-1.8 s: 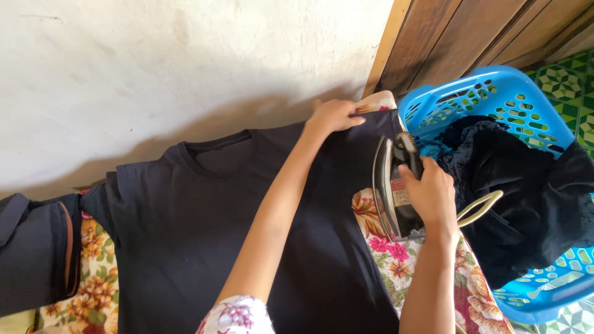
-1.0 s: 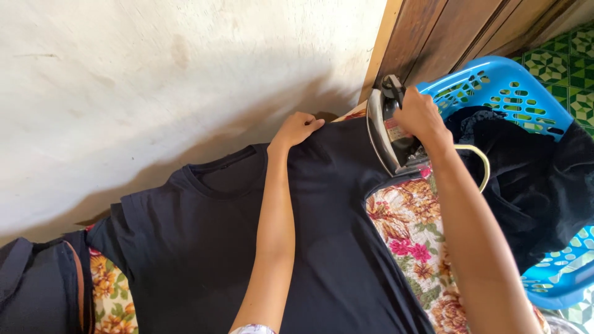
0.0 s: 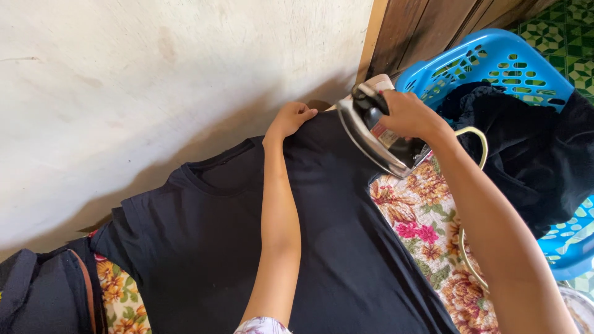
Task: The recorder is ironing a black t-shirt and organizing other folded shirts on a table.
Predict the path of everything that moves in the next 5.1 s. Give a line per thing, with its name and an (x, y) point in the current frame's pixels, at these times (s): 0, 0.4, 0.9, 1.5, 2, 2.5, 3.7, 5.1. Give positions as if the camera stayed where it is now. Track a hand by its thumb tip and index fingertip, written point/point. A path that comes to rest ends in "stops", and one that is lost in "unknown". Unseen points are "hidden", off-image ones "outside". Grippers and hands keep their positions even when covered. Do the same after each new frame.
black and silver clothes iron: (379, 133) (369, 133) (348, 129) (356, 145) (362, 156) (345, 123) (407, 223) (307, 158)
black t-shirt: (258, 255) (255, 256) (254, 255) (253, 253) (254, 254) (253, 252) (281, 249) (260, 262)
left hand: (316, 112)/(308, 121) (312, 111)/(303, 119) (301, 119)/(295, 125) (300, 120)/(293, 128) (299, 118)/(295, 123) (299, 115)/(293, 124) (306, 107)/(300, 110) (265, 129)/(258, 126)
right hand: (383, 118)/(389, 111) (373, 117)/(377, 108) (349, 107)/(355, 101) (355, 137)/(364, 123) (370, 144)/(375, 130) (357, 103)/(358, 93) (415, 223)/(422, 213) (298, 135)/(313, 129)

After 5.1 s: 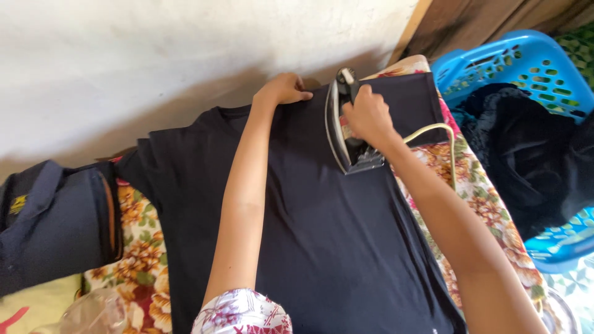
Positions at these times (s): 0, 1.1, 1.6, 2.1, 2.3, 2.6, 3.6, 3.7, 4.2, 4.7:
black and silver clothes iron: (351, 128) (366, 176) (357, 153) (329, 88) (327, 88) (332, 122) (324, 130) (321, 113) (321, 103) (353, 181)
black t-shirt: (288, 218) (300, 200) stops
left hand: (309, 94)/(301, 90) (279, 134)/(267, 118) (275, 132)/(262, 116) (271, 132)/(262, 117) (270, 132)/(260, 116) (267, 132)/(259, 116) (264, 129)/(259, 113) (264, 129)/(259, 114) (261, 129)/(255, 112) (188, 169)/(156, 172)
right hand: (348, 103)/(362, 100) (365, 161)/(374, 159) (356, 131)/(367, 132) (326, 67)/(334, 69) (330, 69)/(332, 73) (334, 112)/(341, 102) (325, 117)/(335, 103) (322, 98)/(331, 84) (323, 87)/(328, 79) (347, 165)/(355, 172)

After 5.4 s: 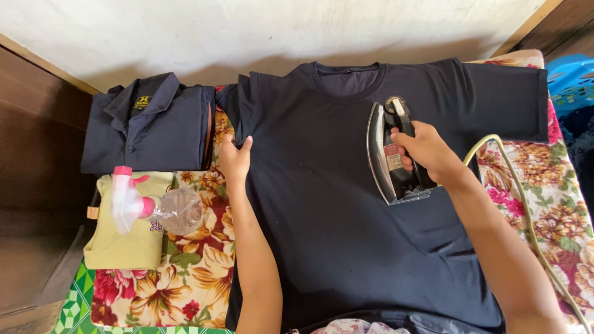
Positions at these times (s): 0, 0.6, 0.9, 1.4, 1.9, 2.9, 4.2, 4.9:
black and silver clothes iron: (395, 155) (389, 155) (382, 160) (369, 157) (354, 158) (338, 160) (314, 207) (303, 158)
black t-shirt: (355, 190) (353, 192) (353, 192) (353, 192) (360, 203) (366, 193) (369, 193) (371, 199)
left hand: (249, 137)/(236, 140) (246, 137)/(234, 139) (246, 137)/(234, 138) (246, 137)/(233, 136) (246, 137)/(235, 137) (246, 132)/(238, 132) (250, 166)/(244, 166) (251, 225)/(242, 222)
right hand: (393, 137)/(393, 136) (383, 134)/(386, 137) (375, 137)/(380, 143) (360, 139)/(366, 146) (347, 142)/(352, 147) (338, 152)/(340, 149) (314, 197)/(311, 195) (298, 144)/(292, 133)

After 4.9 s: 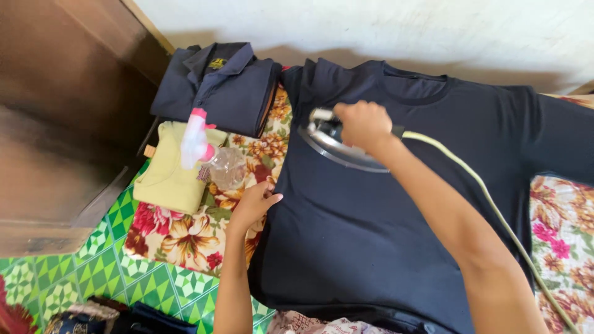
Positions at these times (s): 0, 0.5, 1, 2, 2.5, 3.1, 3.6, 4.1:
black and silver clothes iron: (348, 144) (335, 196) (460, 184) (404, 173) (369, 96) (372, 80) (356, 85) (340, 89)
black t-shirt: (404, 199) (405, 199) (405, 199) (395, 186) (398, 167) (405, 173) (403, 157) (397, 147)
left hand: (280, 196)/(272, 191) (260, 187)/(264, 186) (313, 175)/(303, 150) (329, 64)/(327, 64) (330, 51)/(328, 50) (326, 72)/(314, 56) (315, 51)/(309, 49) (284, 54)/(268, 23)
right hand: (347, 129)/(344, 118) (336, 185)/(335, 184) (463, 176)/(475, 160) (404, 157)/(416, 160) (366, 66)/(383, 72) (364, 48)/(369, 62) (347, 55)/(352, 68) (328, 58)/(332, 72)

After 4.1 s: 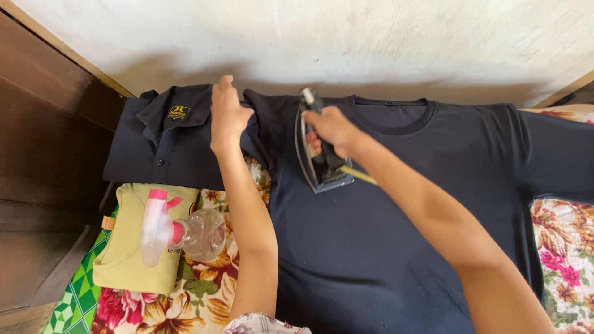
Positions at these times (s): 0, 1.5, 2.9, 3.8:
black and silver clothes iron: (321, 146) (300, 142) (293, 138) (350, 227)
black t-shirt: (399, 223) (395, 214) (392, 215) (403, 235)
left hand: (253, 109)/(231, 79) (229, 110)/(215, 90) (239, 124)/(223, 87) (241, 114)/(220, 95)
right hand: (304, 114)/(310, 128) (280, 114)/(288, 127) (273, 107)/(289, 121) (355, 233)/(350, 229)

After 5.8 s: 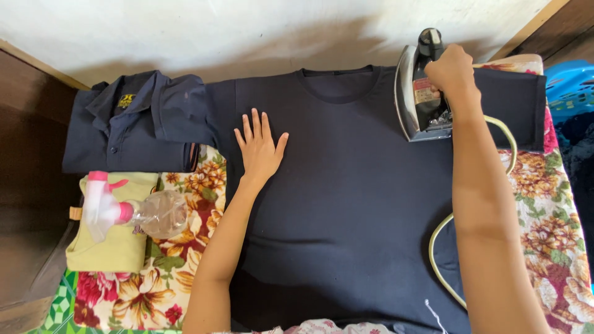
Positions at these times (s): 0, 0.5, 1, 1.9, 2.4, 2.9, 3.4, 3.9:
black and silver clothes iron: (424, 93) (468, 196) (488, 235) outside (588, 270) stops
black t-shirt: (348, 195) (348, 195) (348, 195) (347, 210) (384, 202) (390, 195) (353, 142) (378, 89)
left hand: (285, 135)/(262, 114) (285, 134)/(263, 113) (251, 192)/(230, 173) (258, 238)/(255, 231) (356, 245)/(366, 208) (313, 271)/(312, 235) (250, 157)/(248, 155) (347, 219)/(352, 194)
right hand: (436, 68)/(437, 71) (477, 171)/(487, 160) (479, 192)/(486, 179) (575, 239)/outside (462, 241)/(462, 246) (337, 161)/(345, 153) outside (389, 70)/(378, 75)

